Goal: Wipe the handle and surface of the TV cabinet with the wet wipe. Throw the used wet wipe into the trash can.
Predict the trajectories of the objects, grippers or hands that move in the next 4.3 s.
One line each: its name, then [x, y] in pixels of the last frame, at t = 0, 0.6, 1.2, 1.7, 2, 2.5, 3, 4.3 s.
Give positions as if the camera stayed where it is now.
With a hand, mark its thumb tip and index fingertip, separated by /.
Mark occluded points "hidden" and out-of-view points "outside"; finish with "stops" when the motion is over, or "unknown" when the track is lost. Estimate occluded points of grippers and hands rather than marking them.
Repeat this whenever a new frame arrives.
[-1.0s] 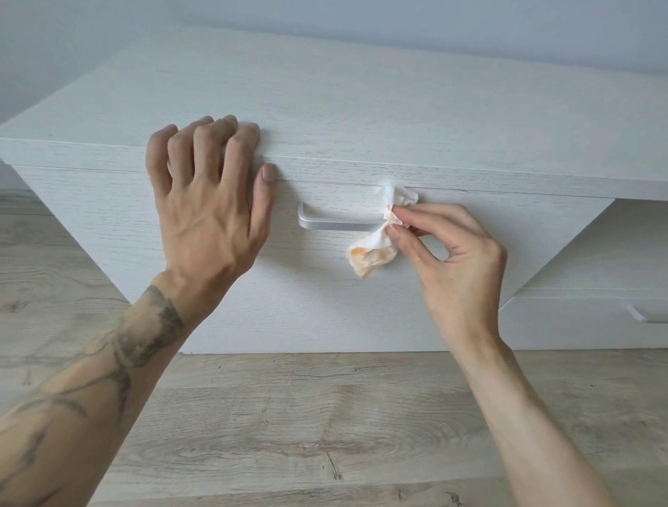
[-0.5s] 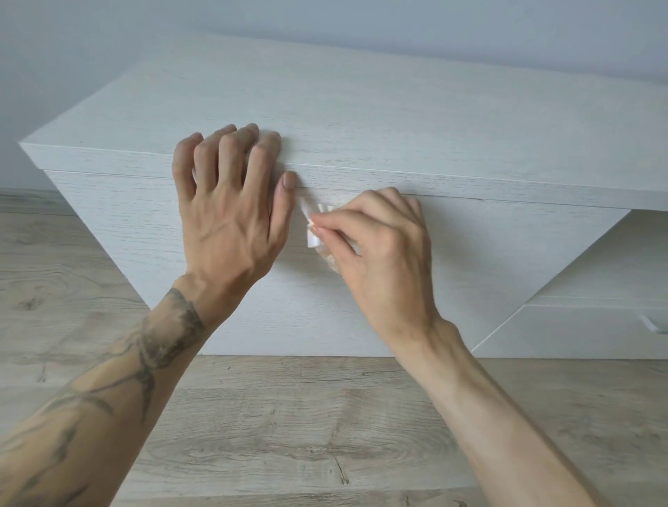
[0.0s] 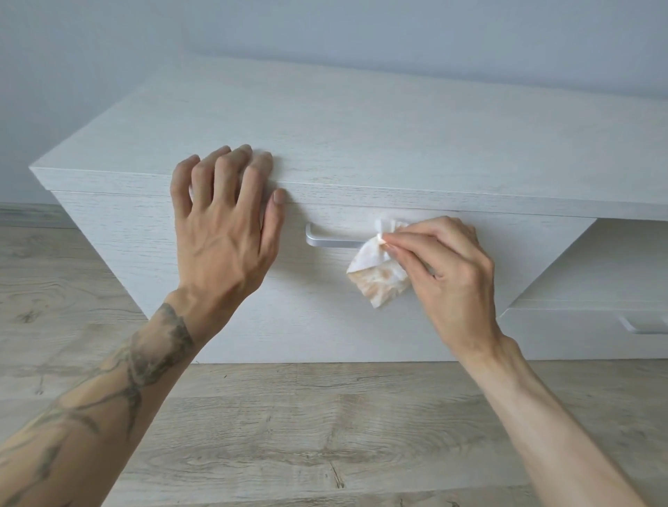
stained white wet wipe: [378, 269] [552, 89] hidden hidden hidden hidden hidden outside
left hand: [268, 185]/[254, 156] outside unknown
right hand: [400, 243]/[395, 235] [589, 55]/[586, 37] unknown

